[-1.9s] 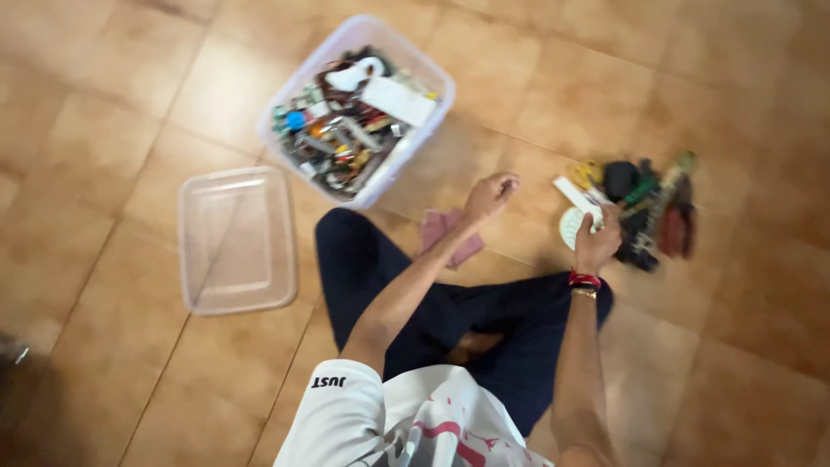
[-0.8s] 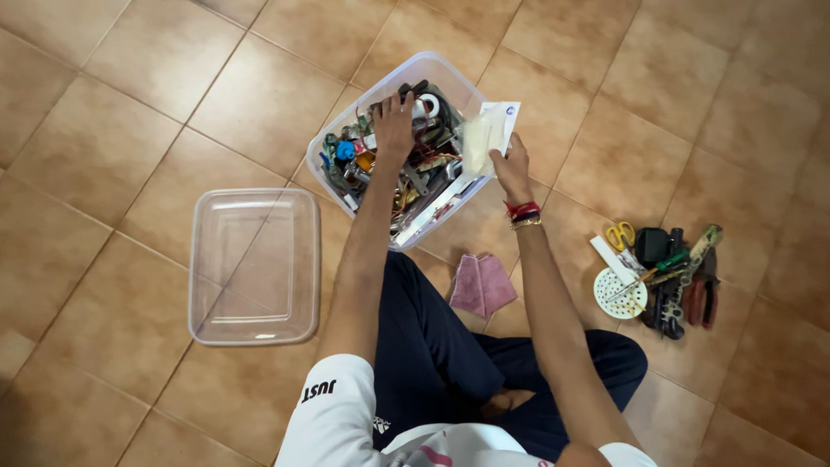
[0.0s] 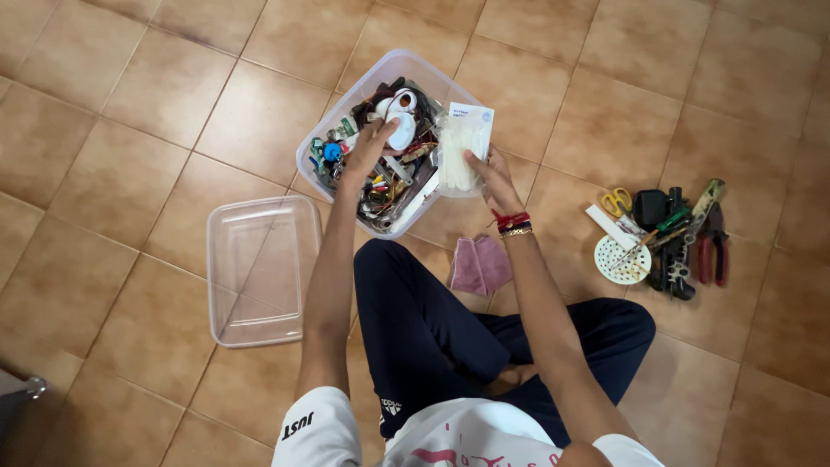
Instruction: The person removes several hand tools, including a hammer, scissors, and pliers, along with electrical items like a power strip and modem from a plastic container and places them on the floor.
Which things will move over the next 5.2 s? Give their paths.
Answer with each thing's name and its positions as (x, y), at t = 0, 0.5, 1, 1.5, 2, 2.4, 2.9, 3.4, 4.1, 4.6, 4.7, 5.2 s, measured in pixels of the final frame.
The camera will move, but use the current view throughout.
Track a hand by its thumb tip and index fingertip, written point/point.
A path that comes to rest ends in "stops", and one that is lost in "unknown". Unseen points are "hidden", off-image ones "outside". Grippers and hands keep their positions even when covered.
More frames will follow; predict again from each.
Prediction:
packet of white cable ties: (463, 149) (563, 171) (704, 262) (688, 259) stops
white bulb holder with wire: (399, 130) (536, 171) (675, 227) (684, 282) (656, 309) (652, 304) (647, 299) stops
green circuit board with blue knob: (329, 154) (329, 154) (329, 154) (329, 154) (329, 154) (329, 154) (329, 154) (329, 154) (329, 147) (307, 139) (310, 141) (395, 134)
brass and chrome tap: hidden hidden (401, 179) (401, 179) (401, 179) (401, 179) hidden hidden hidden (358, 160) (370, 146) (448, 141)
left hand: (393, 121)/(399, 125) (533, 164)/(534, 173) (676, 244)/(662, 227) (690, 288)/(667, 280) (655, 295)/(654, 273) (593, 246)/(595, 237) (393, 179)/(390, 170) (318, 154)/(293, 135) (338, 135)/(320, 130) (308, 128)/(312, 129) (308, 126)/(315, 126) (389, 116)/(386, 111)
right hand: (469, 154)/(468, 140) (571, 181)/(574, 165) (698, 255)/(731, 258) (760, 303)/(705, 273) (692, 294)/(692, 286) (683, 263)/(692, 257) (427, 178)/(428, 165) (353, 175)/(368, 149) (351, 183)/(347, 153) (355, 168)/(366, 163) (359, 152)/(366, 156) (464, 126)/(445, 131)

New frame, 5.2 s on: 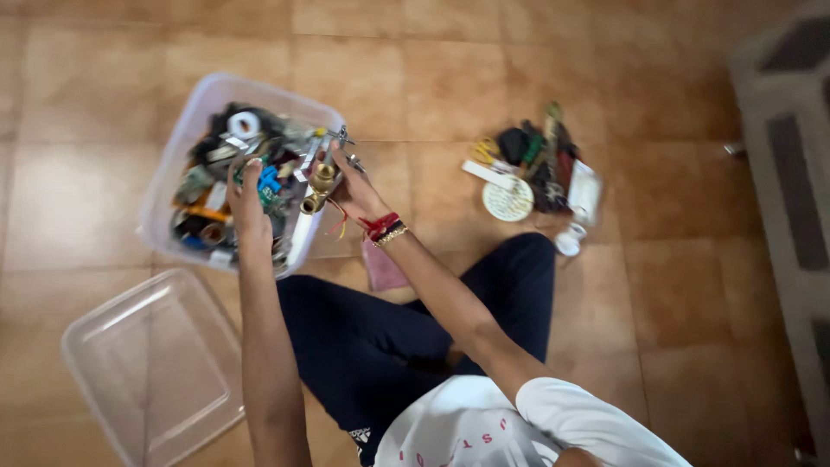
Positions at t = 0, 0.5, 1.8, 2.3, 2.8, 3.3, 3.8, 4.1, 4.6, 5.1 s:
green circuit board with blue knob: (266, 184) (430, 204) (478, 120) stops
brass and chrome tap: (326, 171) (496, 183) (493, 96) stops
small shiny metal tools: hidden hidden hidden hidden (272, 169) (298, 161) (303, 142) (411, 118) (489, 90) (488, 89)
left hand: (256, 164)/(252, 159) (427, 185)/(429, 183) (464, 114)/(451, 112) (394, 184)/(392, 177) (268, 188)/(264, 176) (282, 166)/(281, 165) (311, 149)/(301, 130) (402, 111)/(393, 104) (476, 123)/(472, 100) (410, 128)/(404, 116)
right hand: (338, 147)/(322, 158) (506, 164)/(493, 171) (502, 119)/(495, 92) (468, 175)/(463, 165) (326, 152)/(324, 142) (311, 162)/(299, 152) (313, 167)/(311, 123) (410, 135)/(417, 108) (494, 97)/(495, 84) (450, 105)/(444, 86)

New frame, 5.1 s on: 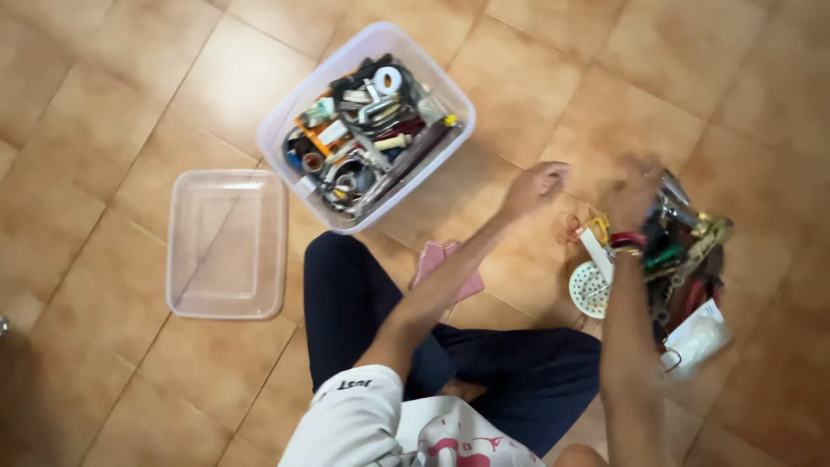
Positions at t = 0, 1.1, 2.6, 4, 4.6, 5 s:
long dark blades in plastic sleeve: (409, 165) (415, 156) (415, 160) (472, 184) (478, 191) (493, 189)
long white strips: hidden hidden hidden (449, 146) (445, 141) (436, 107)
left hand: (558, 183)/(560, 167) (414, 195)/(401, 183) (381, 184)/(378, 168) (443, 158)/(431, 164) (434, 165)/(428, 163) (435, 126)/(433, 121)
right hand: (614, 180)/(621, 158) (463, 174)/(462, 156) (417, 151)/(417, 148) (460, 188)/(467, 184) (462, 194)/(471, 191) (476, 187)/(482, 189)

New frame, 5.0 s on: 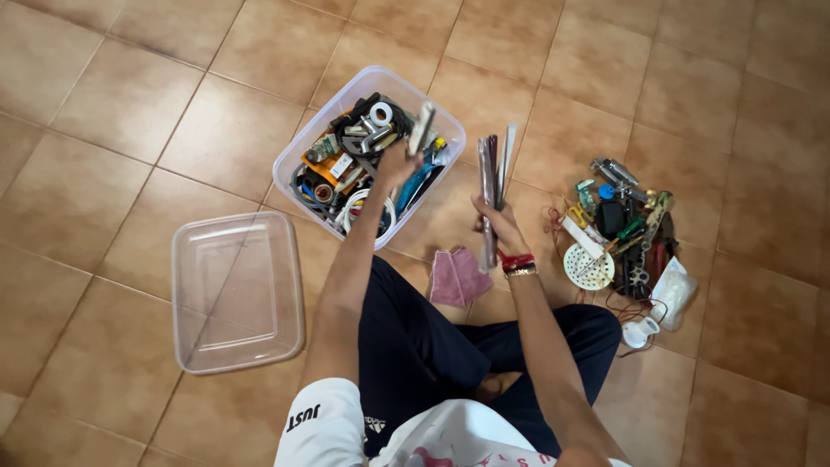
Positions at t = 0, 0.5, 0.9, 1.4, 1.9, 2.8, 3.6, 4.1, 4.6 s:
long dark blades in plastic sleeve: (490, 198) (477, 163) (603, 263) (691, 350) (665, 350) (669, 359) stops
long white strips: (416, 140) (451, 150) (568, 249) (662, 338) (661, 332) (646, 354) stops
flat gray rectangular case: hidden hidden hidden hidden hidden hidden hidden (385, 112) (440, 132)
coiled black cable: (371, 131) (371, 131) (371, 131) (371, 131) (371, 131) (371, 131) (371, 131) (365, 159) (359, 148)
left hand: (420, 157)/(416, 153) (466, 158)/(453, 154) (574, 246)/(569, 269) (675, 335)/(666, 331) (647, 346)/(653, 337) (531, 204)/(534, 197) (371, 148)/(365, 138) (380, 182)/(370, 181) (365, 169)/(358, 163)
right hand: (474, 200)/(477, 202) (461, 162)/(452, 160) (576, 259)/(575, 255) (676, 335)/(684, 331) (644, 344)/(673, 347) (550, 202)/(556, 192) (406, 158)/(403, 147) (407, 146)/(417, 123) (467, 157)/(456, 165)

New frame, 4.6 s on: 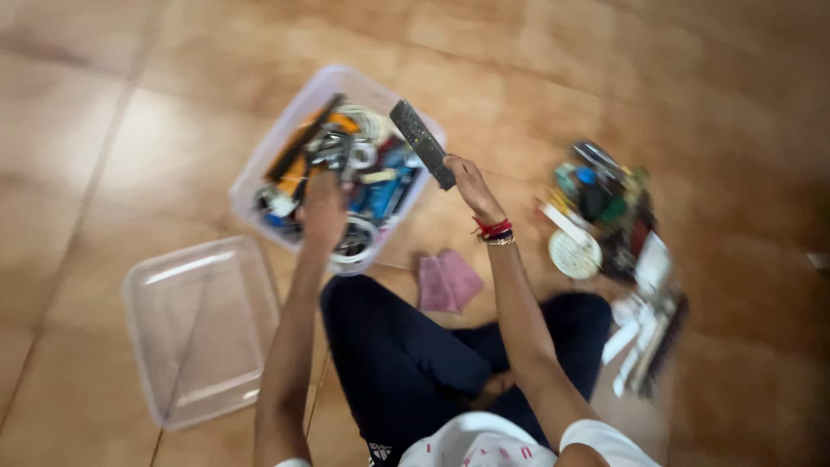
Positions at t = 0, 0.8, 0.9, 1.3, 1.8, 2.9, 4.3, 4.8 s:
flat gray rectangular case: (421, 143) (514, 189) (515, 197) (524, 200) (545, 172) (540, 185) stops
coiled black cable: (333, 158) (472, 193) (471, 208) (499, 225) (518, 241) stops
coiled white cable: (351, 240) (351, 240) (351, 240) (351, 240) (351, 240) (329, 218) (523, 232) (517, 238)
paintbrush with pale handle: hidden hidden hidden hidden hidden hidden (335, 152) (303, 167)
left hand: (343, 185)/(335, 178) (442, 189)/(451, 195) (450, 194)/(452, 198) (476, 229)/(462, 204) (513, 262)/(497, 248) (317, 201)/(317, 184) (340, 195)/(321, 182) (291, 192)/(283, 190)
right hand: (451, 159)/(439, 167) (503, 216)/(506, 203) (498, 219)/(510, 205) (527, 229)/(542, 203) (549, 202)/(566, 181) (345, 177)/(339, 177) (528, 223)/(545, 206) (393, 212)/(395, 195)

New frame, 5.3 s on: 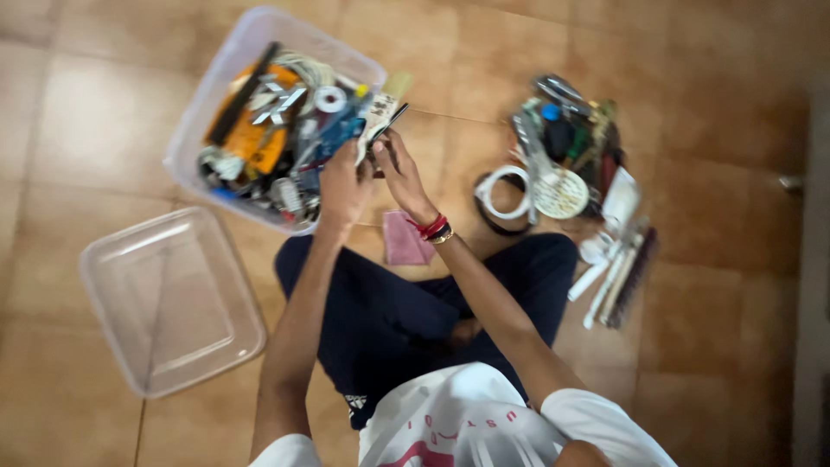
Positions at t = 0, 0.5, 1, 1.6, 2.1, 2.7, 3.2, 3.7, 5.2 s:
paintbrush with pale handle: (376, 121) (521, 158) (519, 171) (516, 188) stops
long black bar and chrome valve: (243, 93) (243, 93) (243, 93) (243, 93) (245, 98) (251, 95) (253, 122) (189, 127) (254, 114)
chrome angle valve: (284, 106) (284, 106) (284, 106) (284, 106) (284, 106) (284, 106) hidden hidden (370, 71)
left hand: (366, 160)/(362, 144) (520, 189)/(508, 172) (415, 166)/(413, 153) (247, 147)/(219, 126) (282, 126)/(238, 103) (285, 124)/(248, 105) (275, 143)/(267, 128) (223, 148)/(205, 114) (286, 159)/(257, 109)
right hand: (385, 149)/(383, 133) (528, 165)/(531, 162) (518, 159)/(528, 147) (365, 184)/(365, 172) (360, 187)/(360, 175) (334, 150)/(335, 141) (288, 104)/(287, 101) (281, 144)/(257, 131) (374, 88)/(375, 77)

